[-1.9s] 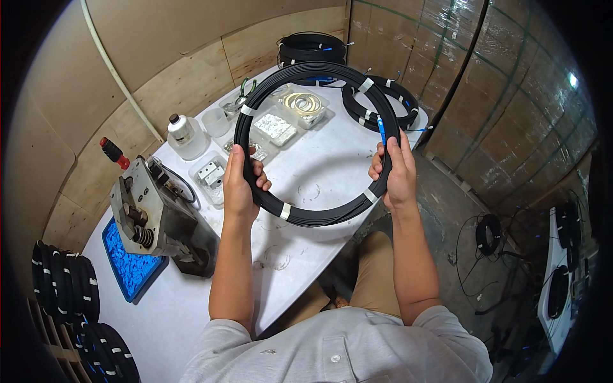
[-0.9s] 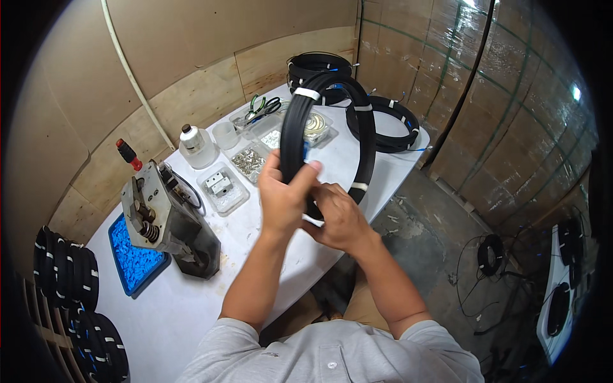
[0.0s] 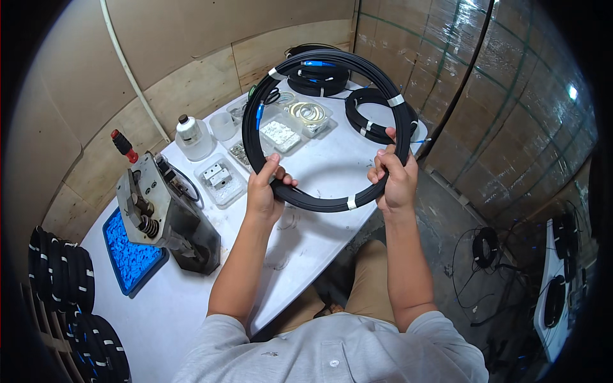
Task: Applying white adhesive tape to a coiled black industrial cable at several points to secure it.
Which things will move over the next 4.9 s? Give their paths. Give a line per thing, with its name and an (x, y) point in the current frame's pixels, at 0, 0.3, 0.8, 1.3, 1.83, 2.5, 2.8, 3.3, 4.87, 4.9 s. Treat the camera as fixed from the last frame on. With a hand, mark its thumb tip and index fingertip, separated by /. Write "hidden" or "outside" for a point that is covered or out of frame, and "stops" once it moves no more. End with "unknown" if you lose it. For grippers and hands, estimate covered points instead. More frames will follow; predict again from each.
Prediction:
black cable coil with white tape: (326, 131) (314, 132) (321, 134) (309, 141) (311, 147) (320, 162) (318, 146) (316, 149) (312, 159) (311, 159)
left hand: (270, 154)/(273, 160) (258, 155)/(256, 169) (246, 151)/(253, 145) (252, 160)/(251, 157) (254, 156)/(255, 157) (223, 148)/(247, 137) (248, 158)/(251, 157) (240, 149)/(248, 154) (255, 155)/(249, 159) (257, 156)/(249, 158)
right hand: (378, 151)/(383, 132) (369, 156)/(374, 139) (377, 166)/(382, 157) (388, 139)/(376, 134) (368, 147)/(373, 142) (393, 157)/(390, 131) (388, 145)/(382, 141) (397, 144)/(381, 148) (389, 151)/(369, 152) (388, 151)/(369, 152)

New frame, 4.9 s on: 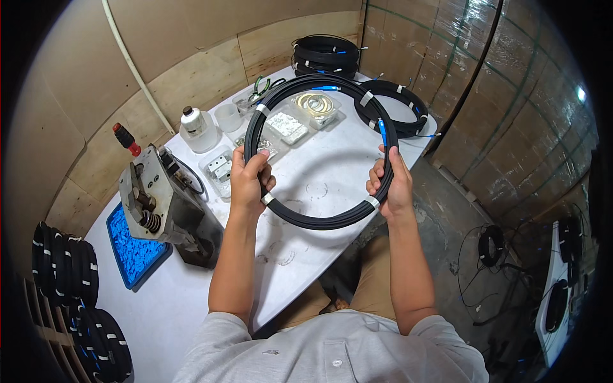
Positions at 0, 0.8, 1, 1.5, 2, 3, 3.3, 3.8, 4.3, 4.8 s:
black cable coil with white tape: (321, 152) (313, 140) (302, 122) (307, 120) (304, 119) (304, 136) (295, 122) (315, 131) (308, 150) (256, 241)
left hand: (265, 148)/(257, 150) (257, 153)/(256, 140) (247, 158)/(242, 141) (256, 165)/(248, 145) (247, 163)/(244, 142) (306, 166)/(288, 154) (238, 156)/(236, 153) (244, 152)/(252, 143) (249, 198)/(201, 155) (226, 316)/(153, 296)
right hand: (399, 146)/(380, 147) (394, 108)/(370, 106) (384, 131)/(365, 122) (364, 160)/(365, 142) (357, 171)/(363, 145) (282, 211)/(293, 195) (366, 153)/(389, 129) (383, 158)/(382, 134) (398, 153)/(385, 175) (348, 181)/(322, 149)

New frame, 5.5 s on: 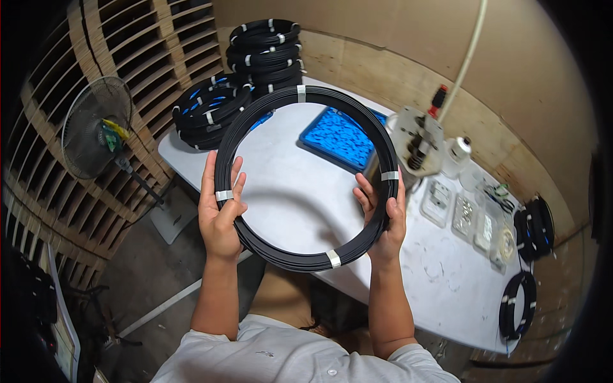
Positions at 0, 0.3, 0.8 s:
black cable coil with white tape: (306, 178) (251, 128) (217, 96)
left hand: (238, 206)/(217, 152) (199, 154)/(183, 125) (182, 112)/(174, 99)
right hand: (392, 197)/(393, 165) (316, 126)/(322, 110) (256, 91)/(264, 83)

